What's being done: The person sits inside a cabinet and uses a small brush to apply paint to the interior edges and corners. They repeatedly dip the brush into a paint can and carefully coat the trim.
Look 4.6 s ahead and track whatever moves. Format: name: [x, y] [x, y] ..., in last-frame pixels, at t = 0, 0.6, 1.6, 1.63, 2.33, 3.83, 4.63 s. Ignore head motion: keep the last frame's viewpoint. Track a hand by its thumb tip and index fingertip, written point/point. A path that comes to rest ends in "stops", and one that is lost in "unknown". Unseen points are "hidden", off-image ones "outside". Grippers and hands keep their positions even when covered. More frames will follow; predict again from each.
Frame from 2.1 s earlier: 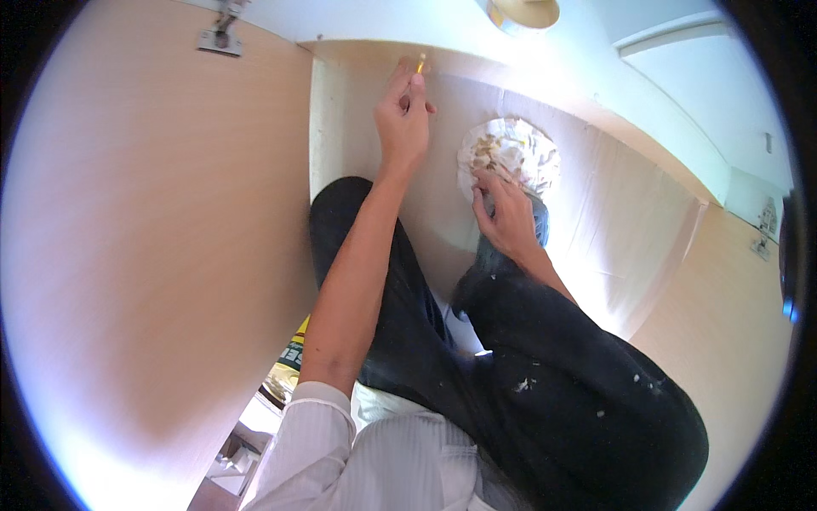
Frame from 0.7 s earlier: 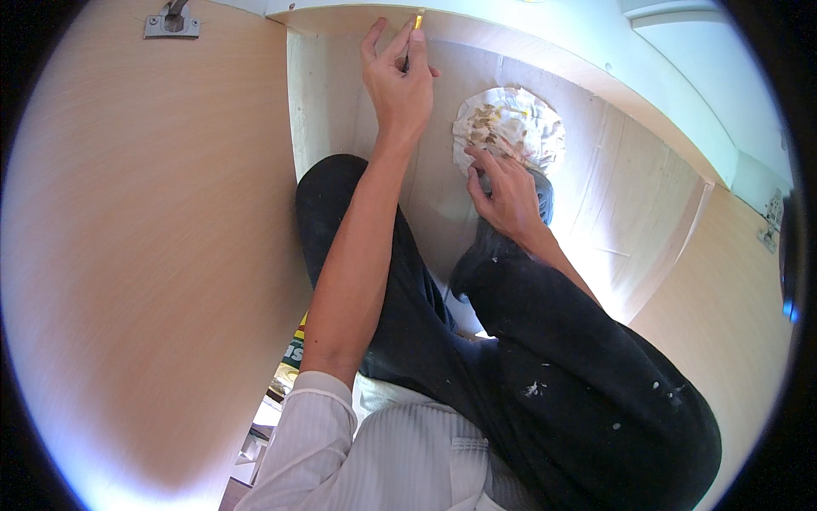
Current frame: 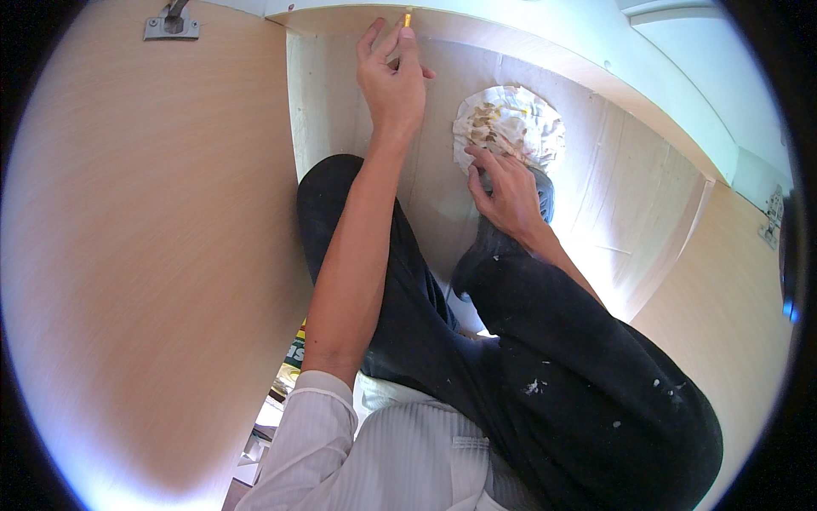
small paintbrush with black handle and gold ferrule: [400, 49] [386, 47] [377, 53] [378, 52] [382, 49] [383, 50] [395, 50]
left hand: [410, 30]/[409, 25] [391, 29]/[391, 25] [390, 39]/[374, 31] [390, 39]/[375, 29] [394, 33]/[380, 21] [394, 32]/[384, 20] [409, 34]/[397, 21]

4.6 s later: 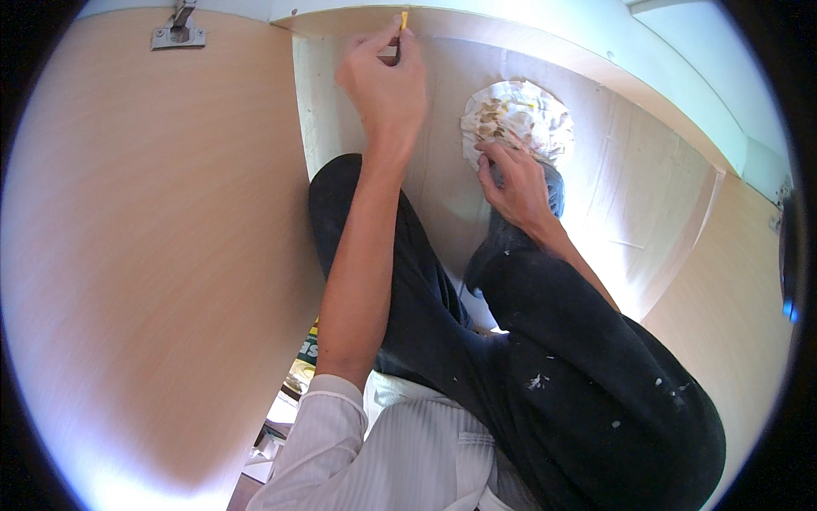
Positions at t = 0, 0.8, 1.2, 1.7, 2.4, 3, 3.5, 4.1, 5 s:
small paintbrush with black handle and gold ferrule: [398, 49] [417, 49] [418, 51] [430, 49] [428, 47] [434, 46] [434, 46] [452, 46] [364, 88]
left hand: [410, 33]/[398, 20] [422, 35]/[415, 21] [429, 27]/[419, 14] [440, 30]/[431, 17] [440, 31]/[434, 20] [442, 30]/[436, 18] [448, 29]/[441, 21] [464, 33]/[456, 15] [365, 67]/[360, 59]
right hand: [485, 163]/[482, 149] [487, 162]/[484, 151] [486, 162]/[483, 150] [485, 163]/[483, 150] [485, 163]/[483, 152] [485, 164]/[483, 152] [485, 164]/[484, 152] [484, 164]/[484, 152] [510, 12]/outside

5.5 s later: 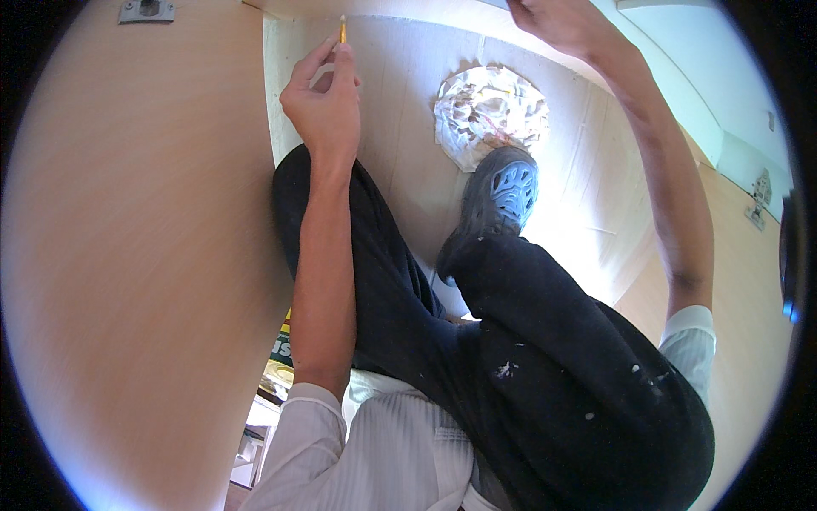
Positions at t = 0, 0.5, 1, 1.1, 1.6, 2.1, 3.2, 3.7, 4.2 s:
small paintbrush with black handle and gold ferrule: [345, 69] [374, 89] [381, 103] [404, 100] outside outside [366, 54] stops
left hand: [347, 45]/[343, 40] [372, 52]/[377, 54] [353, 65]/[372, 58] [366, 54]/[386, 48] [373, 115]/[370, 94] [304, 250]/[301, 234] [284, 364]/[265, 358] [282, 360]/[263, 356] [282, 357]/[265, 353]
right hand: outside [527, 130]/[526, 150] [418, 134]/[416, 92] [408, 122]/[404, 87] outside outside [364, 48]/[344, 23] [359, 45]/[345, 17] [362, 45]/[350, 18]

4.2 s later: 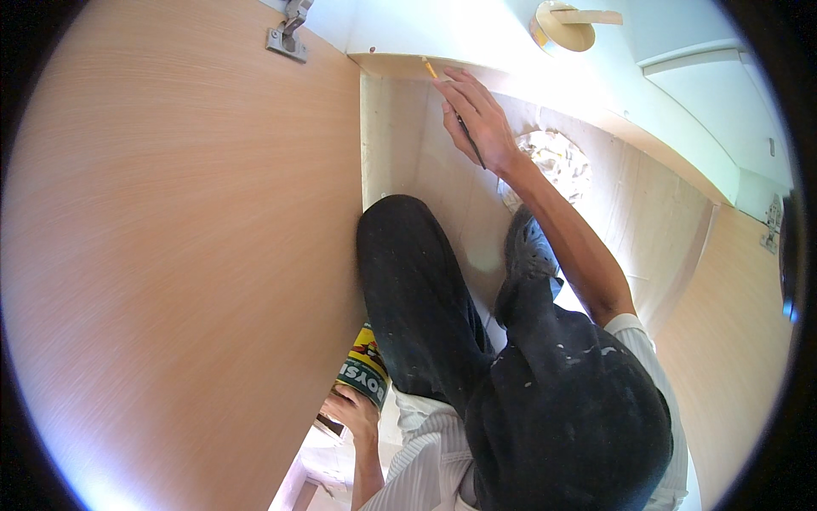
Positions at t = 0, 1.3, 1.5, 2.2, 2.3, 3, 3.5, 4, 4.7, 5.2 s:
small paintbrush with black handle and gold ferrule: [456, 114] [480, 118] [474, 117] [488, 120] [484, 119] [493, 120] [477, 116] [475, 115] [466, 114] [449, 110]
right hand: [447, 106]/[440, 81] [466, 108]/[460, 84] [462, 106]/[457, 83] [478, 105]/[470, 83] [476, 105]/[468, 82] [484, 105]/[477, 84] [468, 101]/[461, 78] [464, 101]/[457, 77] [457, 101]/[449, 78] [441, 99]/[432, 77]

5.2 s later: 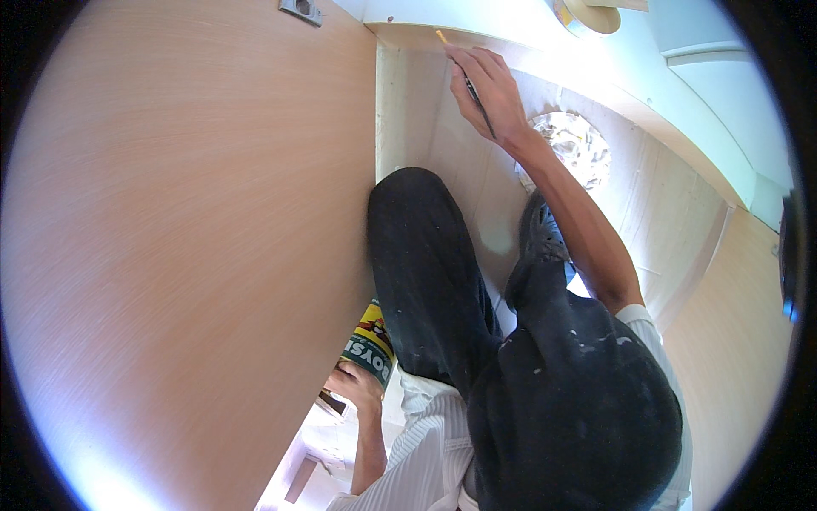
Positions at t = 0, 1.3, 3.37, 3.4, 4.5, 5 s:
small paintbrush with black handle and gold ferrule: [467, 83] [421, 71] [468, 184] [470, 184] [478, 180] [479, 179]
left hand: [342, 363]/[330, 358] [343, 363]/[329, 357] [447, 153]/[479, 170] [452, 155]/[482, 174] [471, 158]/[500, 178] unknown
right hand: [460, 72]/[451, 49] [409, 64]/[403, 44] [505, 45]/[471, 31] [487, 29]/[450, 19] outside/[411, 5] [443, 3]/[407, 9]

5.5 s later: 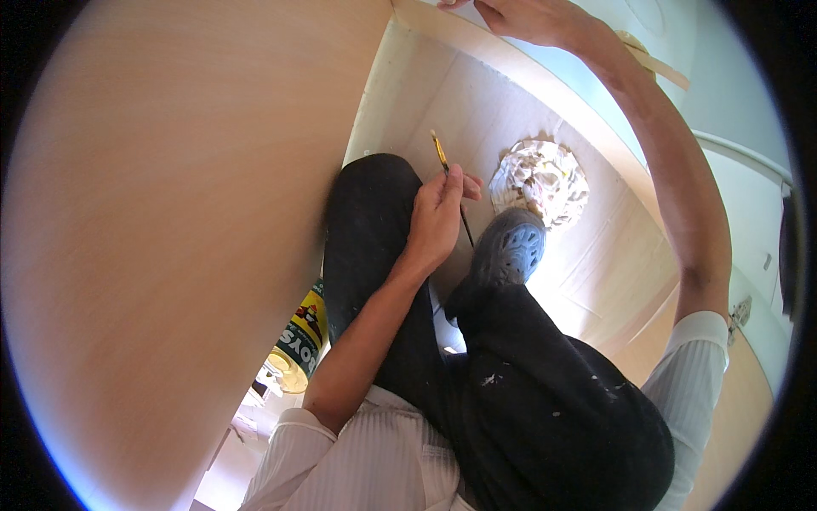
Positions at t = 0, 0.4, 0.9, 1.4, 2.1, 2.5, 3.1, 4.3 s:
right hand: outside [497, 1]/outside [513, 7]/[488, 4] [523, 19]/outside [507, 19]/outside [513, 18]/outside [535, 25]/outside [570, 224]/[564, 197]

